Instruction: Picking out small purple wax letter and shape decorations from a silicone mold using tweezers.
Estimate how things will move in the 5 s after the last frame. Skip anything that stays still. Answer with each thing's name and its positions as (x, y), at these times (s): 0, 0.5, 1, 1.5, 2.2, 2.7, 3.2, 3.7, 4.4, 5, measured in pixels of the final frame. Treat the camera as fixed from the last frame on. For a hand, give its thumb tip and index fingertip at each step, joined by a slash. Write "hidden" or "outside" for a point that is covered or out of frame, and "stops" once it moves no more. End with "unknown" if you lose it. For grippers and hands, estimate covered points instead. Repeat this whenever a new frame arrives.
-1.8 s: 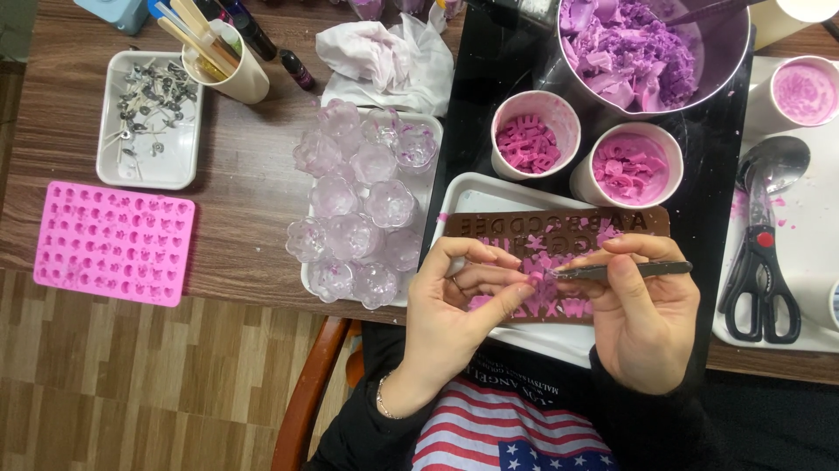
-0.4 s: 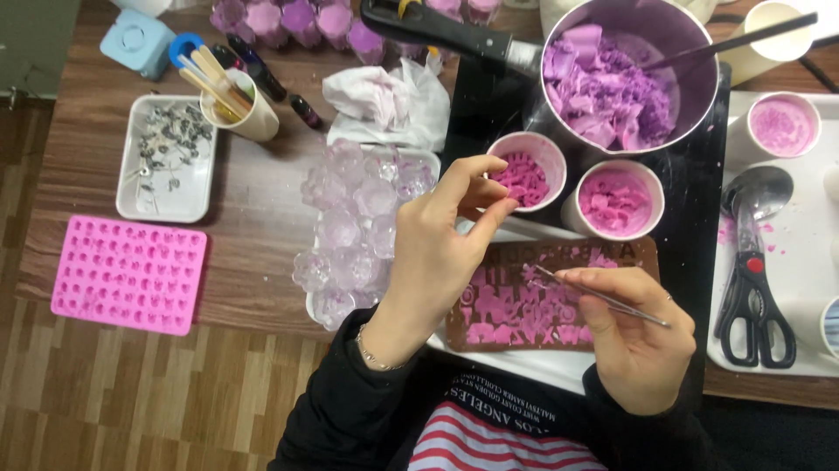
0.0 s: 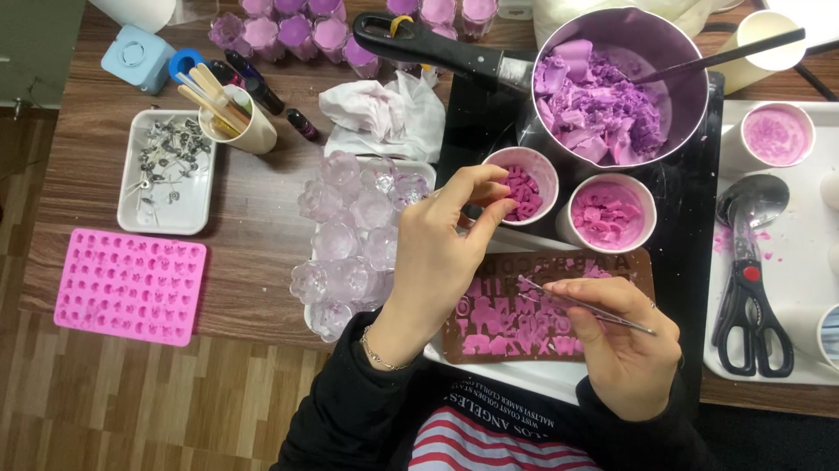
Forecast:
metal tweezers: (590, 307) (569, 313) (562, 311) (549, 325) (550, 323) (571, 325) (552, 337) (549, 341) (558, 341) (574, 328)
small pink-purple wax letter: hidden hidden hidden hidden hidden hidden hidden hidden (510, 311) (526, 297)
left hand: (511, 201)/(503, 171) (472, 299)/(454, 270) (476, 329)/(451, 295) (482, 346)/(453, 293) (468, 311)/(427, 254) (474, 311)/(458, 268) (477, 314)/(447, 269) (487, 317)/(455, 270) (489, 319)/(452, 273) (474, 309)/(445, 270)
right hand: (570, 307)/(571, 285) (545, 315)/(547, 297) (538, 313)/(536, 293) (525, 325)/(522, 306) (530, 329)/(531, 308) (547, 322)/(544, 305) (510, 330)/(509, 298) (503, 333)/(511, 297) (510, 328)/(513, 297) (528, 316)/(531, 280)

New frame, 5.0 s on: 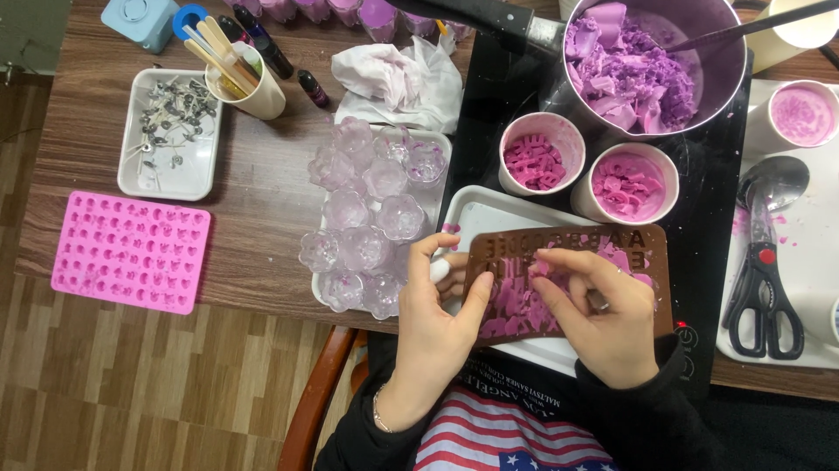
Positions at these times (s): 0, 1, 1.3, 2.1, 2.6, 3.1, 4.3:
metal tweezers: (587, 298) (595, 294) (611, 289) (620, 290) (621, 290) (605, 290) (593, 285)
small pink-purple wax letter: (539, 267) (540, 268) (529, 274) (514, 273) (522, 281) (528, 284) (536, 290)
left hand: (487, 277)/(458, 238) (530, 292)/(529, 262) (525, 291)/(521, 260) (515, 290)/(509, 257) (525, 302)/(515, 271) (531, 301)/(521, 270) (539, 308)/(529, 277)
right hand: (540, 287)/(546, 250) (547, 284)/(548, 260) (602, 273)/(566, 266) (625, 272)/(586, 259) (673, 284)/(607, 280) (605, 286)/(595, 279) (598, 276)/(590, 260)

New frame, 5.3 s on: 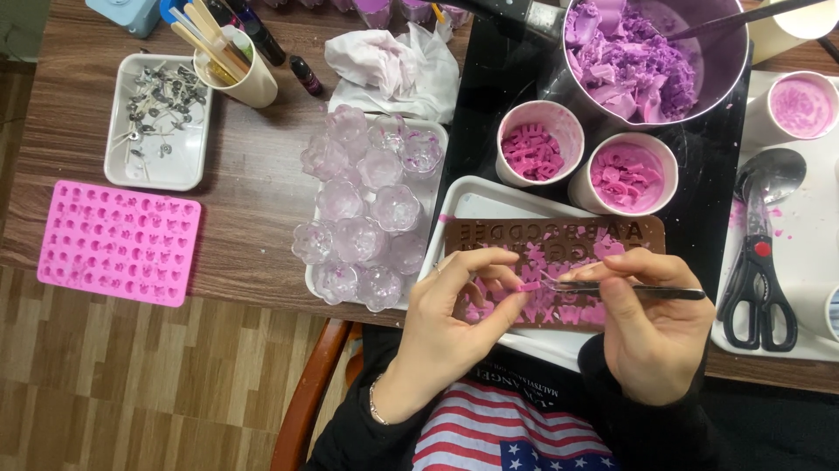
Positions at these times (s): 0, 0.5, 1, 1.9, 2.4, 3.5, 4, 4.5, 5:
metal tweezers: (624, 289) (614, 295) (613, 297) (619, 285) (618, 284) (612, 280) (609, 279) (625, 272) (604, 271)
small pink-purple wax letter: (530, 285) (532, 289) (530, 285) (530, 281) (530, 281) (531, 282) (535, 291) (525, 237) (534, 156)
left hand: (520, 300)/(511, 254) (523, 299)/(509, 249) (518, 291)/(498, 249) (523, 291)/(491, 252) (524, 292)/(483, 245) (519, 291)/(474, 242) (519, 292)/(479, 245) (511, 247)/(476, 202) (527, 160)/(511, 123)
right hand: (614, 281)/(615, 267) (594, 288)/(598, 267) (591, 287)/(596, 272) (607, 273)/(607, 255) (607, 275)/(606, 260) (605, 270)/(599, 251) (605, 267)/(600, 248) (610, 262)/(613, 251) (585, 267)/(585, 246)

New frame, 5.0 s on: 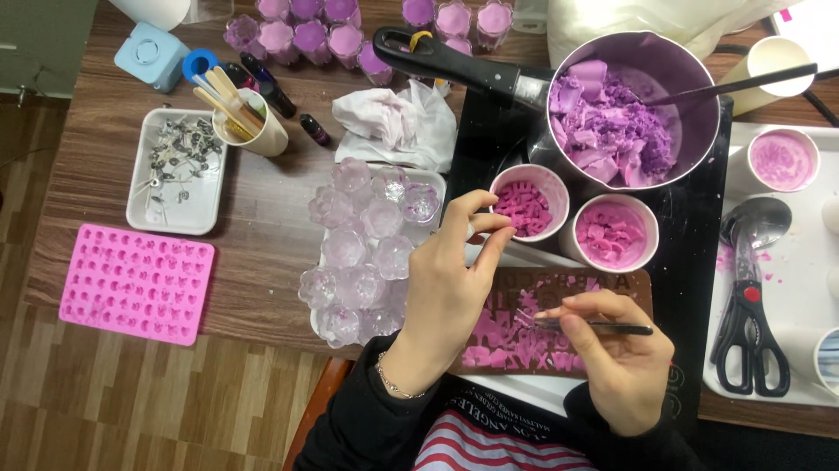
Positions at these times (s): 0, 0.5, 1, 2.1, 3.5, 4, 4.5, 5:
metal tweezers: (587, 326) (585, 325) (563, 321) (552, 334) (541, 348) (540, 346) (564, 341) (623, 303)
small pink-purple wax letter: hidden hidden hidden hidden (506, 320) (509, 319) (530, 321) (567, 277)
left hand: (507, 229)/(490, 197) (488, 275)/(468, 247) (486, 342)/(459, 297) (490, 340)/(447, 285) (490, 326)/(460, 276) (495, 325)/(464, 284) (493, 322)/(470, 287) (489, 315)/(470, 275)
right hand: (569, 321)/(569, 301) (565, 321)/(563, 302) (534, 322)/(535, 305) (529, 324)/(532, 311) (510, 338)/(510, 306) (509, 335)/(509, 303) (528, 331)/(531, 310) (579, 284)/(574, 270)

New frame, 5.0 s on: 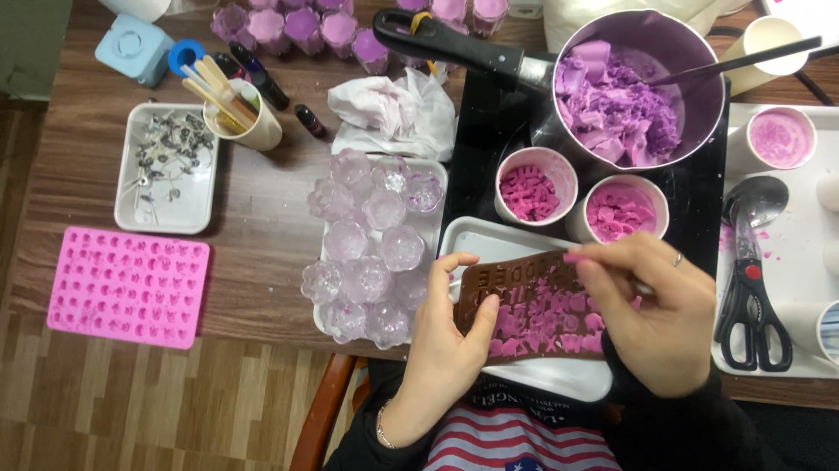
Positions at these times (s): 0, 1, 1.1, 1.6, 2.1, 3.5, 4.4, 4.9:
metal tweezers: (629, 281) (548, 233) (553, 242) (565, 309) (557, 323) hidden (613, 259) (569, 322)
small pink-purple wax letter: hidden hidden hidden hidden (516, 299) (569, 271) hidden hidden
left hand: (493, 299)/(472, 260) (504, 302)/(478, 248) (504, 302)/(477, 247) (506, 301)/(474, 245) (505, 297)/(473, 247) (502, 293)/(470, 245) (510, 297)/(480, 244) (505, 298)/(472, 241)
right hand: (584, 264)/(579, 250) (533, 240)/(526, 212) (538, 239)/(528, 203) (540, 292)/(535, 269) (524, 321)/(529, 288) (568, 281)/(574, 252) (571, 226)/(574, 202) (533, 315)/(533, 279)

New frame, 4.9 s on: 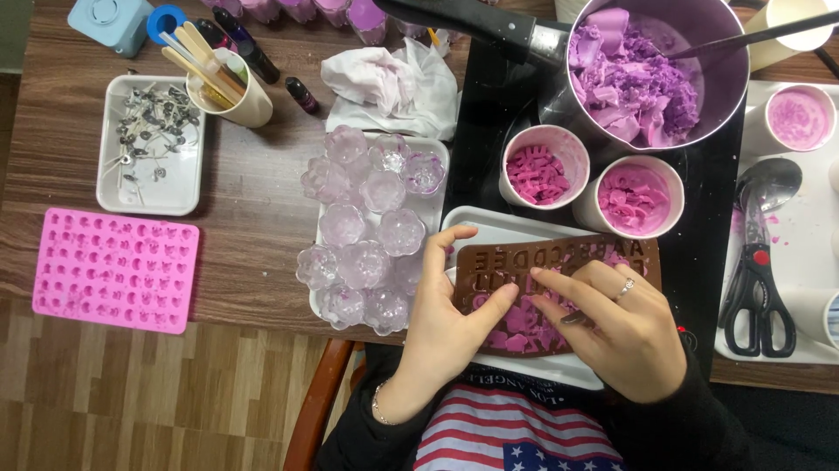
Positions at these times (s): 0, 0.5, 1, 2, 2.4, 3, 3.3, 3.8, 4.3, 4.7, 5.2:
metal tweezers: (577, 315) (574, 317) (568, 317) (652, 272) (642, 207) (656, 242) (589, 309) (550, 330) stops
small pink-purple wax letter: hidden (531, 291) (528, 290) (578, 266) (576, 195) hidden hidden hidden hidden hidden hidden
left hand: (510, 289)/(475, 230) (511, 294)/(466, 225) (508, 292)/(460, 223) (502, 298)/(465, 232) (499, 304)/(468, 238) (482, 295)/(463, 233) (496, 307)/(461, 236) (498, 320)/(461, 255) (483, 308)/(451, 259) stops
right hand: (538, 307)/(539, 270) (534, 310)/(537, 275) (532, 308)/(537, 276) (596, 268)/(588, 257) (584, 192)/(593, 187) (605, 228)/(605, 212) (537, 296)/(538, 268) (510, 320)/(507, 289) stops

